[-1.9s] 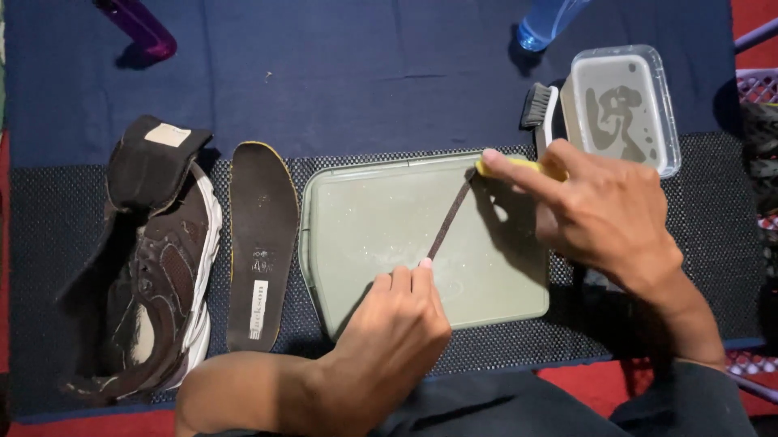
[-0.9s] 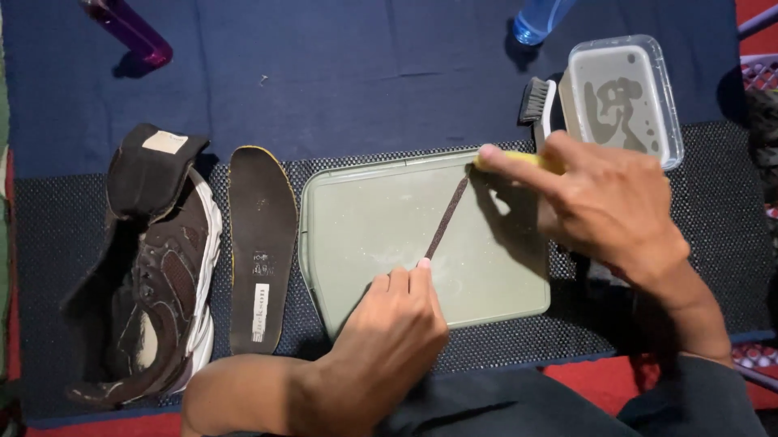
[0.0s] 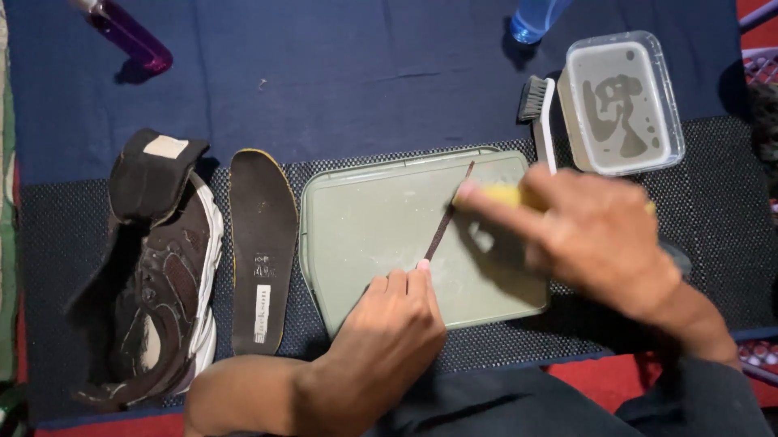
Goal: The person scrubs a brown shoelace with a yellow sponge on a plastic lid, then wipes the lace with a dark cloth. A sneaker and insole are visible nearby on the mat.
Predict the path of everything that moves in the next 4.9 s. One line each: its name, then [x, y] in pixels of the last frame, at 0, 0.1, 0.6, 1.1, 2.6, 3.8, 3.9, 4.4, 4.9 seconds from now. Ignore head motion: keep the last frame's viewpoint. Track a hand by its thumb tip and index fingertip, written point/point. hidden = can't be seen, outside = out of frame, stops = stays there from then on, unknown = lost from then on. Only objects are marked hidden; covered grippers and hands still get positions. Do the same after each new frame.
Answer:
yellow-handled brush: [511, 197] [491, 231] [483, 241] [512, 200] [485, 179] [503, 198] [481, 243] [524, 185] [506, 212]
brown shoelace: [434, 245] [430, 250] [444, 221] [435, 244] [438, 237] [442, 238] [462, 213] [442, 233] [436, 232]
left hand: [420, 290]/[419, 276] [422, 287]/[419, 276] [417, 294]/[417, 282] [425, 281]/[420, 280] [416, 276]/[424, 287] [426, 264]/[422, 278] [426, 267]/[418, 280] [421, 263]/[423, 265] [414, 270]/[421, 252]
right hand: [505, 217]/[461, 192] [483, 247]/[438, 226] [486, 252]/[438, 237] [524, 212]/[463, 187] [505, 180]/[480, 166] [525, 212]/[484, 154] [507, 265]/[457, 227] [531, 215]/[490, 166] [507, 229]/[465, 195]

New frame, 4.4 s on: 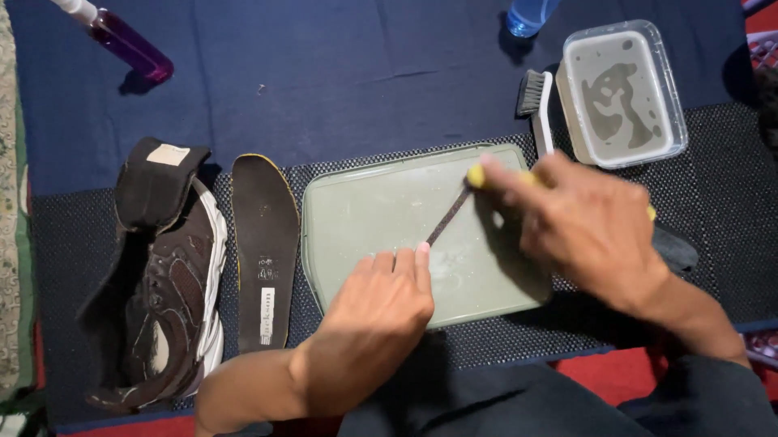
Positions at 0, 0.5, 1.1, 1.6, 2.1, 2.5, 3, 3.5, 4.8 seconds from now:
yellow-handled brush: [520, 181] [503, 208] [522, 182] [516, 178] [506, 250] [478, 291] [496, 249] [518, 201] [549, 136]
brown shoelace: [438, 231] [432, 231] [439, 230] [444, 224] [409, 285] [413, 281] [420, 293] [491, 269] [474, 200]
left hand: [418, 262]/[420, 264] [412, 269]/[419, 251] [407, 283]/[424, 248] [405, 272]/[422, 265] [434, 209]/[446, 214] [412, 206]/[428, 215] [449, 228]/[425, 227] [407, 232]/[422, 237] [373, 238]/[400, 234]
right hand: [529, 211]/[486, 163] [504, 225]/[461, 192] [529, 215]/[485, 167] [541, 203]/[496, 152] [553, 265]/[482, 230] [490, 296]/[451, 276] [485, 287]/[510, 244] [511, 232]/[490, 178] [569, 141]/[528, 110]

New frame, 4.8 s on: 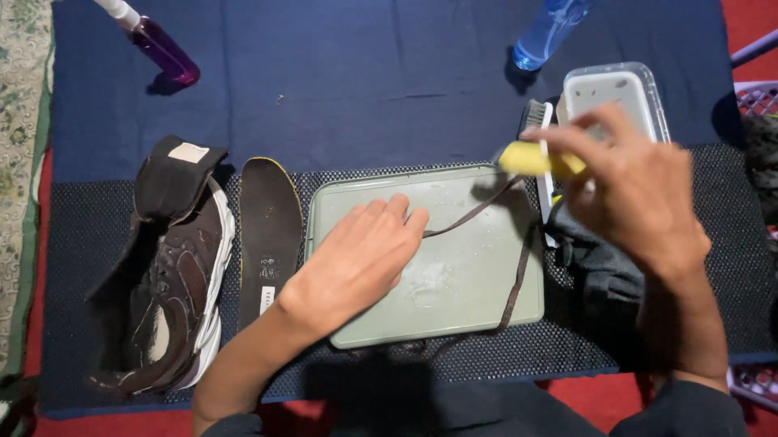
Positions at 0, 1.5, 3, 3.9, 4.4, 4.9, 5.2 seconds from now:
yellow-handled brush: [547, 160] [474, 237] [480, 214] [479, 205] [458, 235] [449, 257] [448, 254]
brown shoelace: [474, 214] [467, 195] [421, 241] [418, 236] [431, 207] [425, 215] [422, 219]
left hand: [377, 244]/[403, 241] [431, 282]/[422, 238] [412, 307]/[391, 311] [421, 306]/[398, 270] [419, 316]/[389, 316] [413, 319]/[383, 319] [390, 310]/[376, 324]
right hand: [565, 166]/[528, 135] [493, 274]/[448, 227] [499, 232]/[450, 205] [499, 224]/[447, 196] [462, 257]/[423, 232] [464, 268]/[414, 254] [447, 263]/[411, 247]

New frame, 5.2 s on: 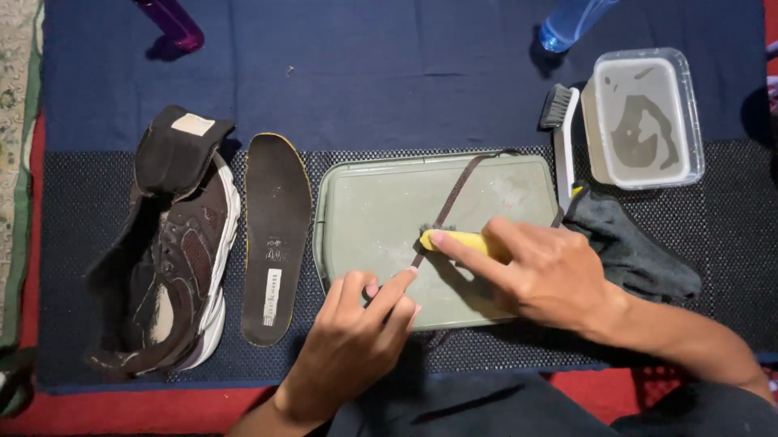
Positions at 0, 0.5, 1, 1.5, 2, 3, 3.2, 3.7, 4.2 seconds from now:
yellow-handled brush: [472, 244] [474, 169] [474, 189] [495, 180] [496, 161] [477, 221] [459, 247] [466, 260] [476, 235]
brown shoelace: [447, 206] [432, 225] [426, 239] [444, 238] [444, 222] [415, 247] [441, 212] [445, 213] [452, 200]
left hand: [410, 301]/[395, 315] [379, 307]/[389, 288] [380, 307]/[385, 287] [371, 301]/[393, 287] [382, 299]/[396, 285] [393, 312]/[389, 294] [401, 315]/[384, 320] [422, 329]/[389, 334] [423, 312]/[399, 294]
right hand: [468, 253]/[434, 235] [483, 182]/[470, 155] [491, 180]/[473, 169] [532, 181]/[511, 170] [522, 166]/[488, 119] [503, 256]/[448, 208] [443, 271]/[425, 240] [488, 275]/[431, 253] [452, 259]/[442, 228]

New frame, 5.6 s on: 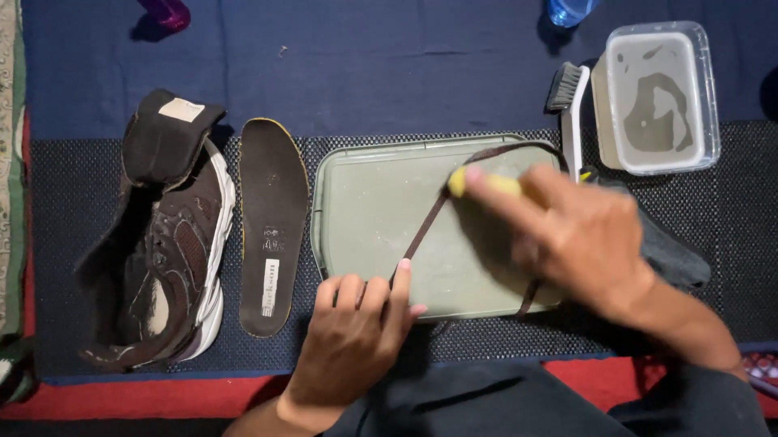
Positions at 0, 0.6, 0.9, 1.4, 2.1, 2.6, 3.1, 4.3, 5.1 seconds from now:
yellow-handled brush: [501, 186] [504, 183] [509, 167] [520, 144] [508, 144] [482, 241] [503, 208] [528, 174] [496, 212]
brown shoelace: [433, 215] [431, 220] [434, 216] [436, 209] [449, 210] [466, 194] [438, 232] [445, 216] [472, 178]
left hand: [424, 307]/[405, 262] [407, 315]/[385, 303] [409, 319]/[382, 313] [406, 272]/[395, 244] [392, 268]/[404, 255] [399, 299]/[415, 267] [399, 300]/[410, 267] [403, 305]/[398, 283] [429, 306]/[399, 307]
right hand: [524, 209]/[472, 177] [517, 196]/[470, 173] [524, 188]/[487, 148] [535, 160]/[512, 136] [529, 150]/[510, 126] [508, 292]/[455, 233] [510, 230]/[471, 198] [545, 203]/[498, 161] [491, 230]/[464, 205]

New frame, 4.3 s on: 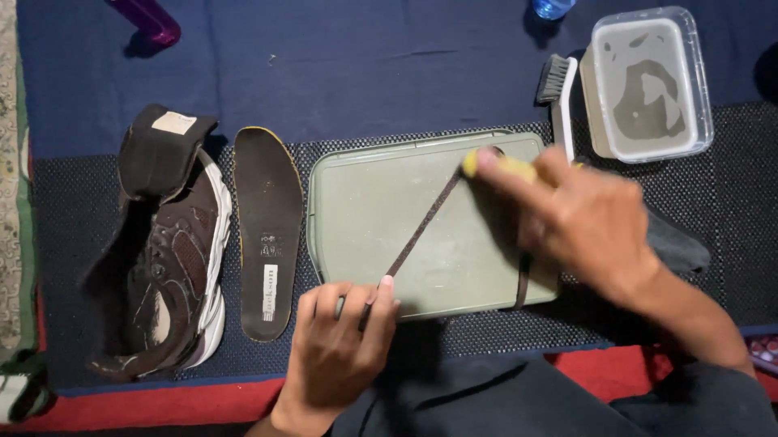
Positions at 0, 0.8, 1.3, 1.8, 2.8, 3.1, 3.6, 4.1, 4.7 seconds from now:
yellow-handled brush: [513, 169] [482, 208] [500, 176] [486, 209] [534, 141] [515, 178] [528, 187] [496, 123] [486, 78]
brown shoelace: [432, 214] [456, 175] [432, 210] [455, 174] [437, 195] [438, 188] [446, 211] [444, 182] [449, 163]
left hand: [395, 304]/[388, 282] [419, 303]/[391, 306] [431, 301]/[408, 250] [414, 297]/[396, 259] [400, 287]/[383, 270] [400, 234]/[414, 220] [385, 242]/[393, 240] [379, 246]/[390, 240] [398, 258]/[395, 243]
right hand: [532, 197]/[482, 157] [479, 226]/[448, 202] [510, 192]/[463, 165] [493, 224]/[451, 204] [507, 180]/[515, 112] [503, 198]/[527, 173] [555, 214]/[535, 186] [529, 129]/[523, 116] [509, 88]/[503, 63]

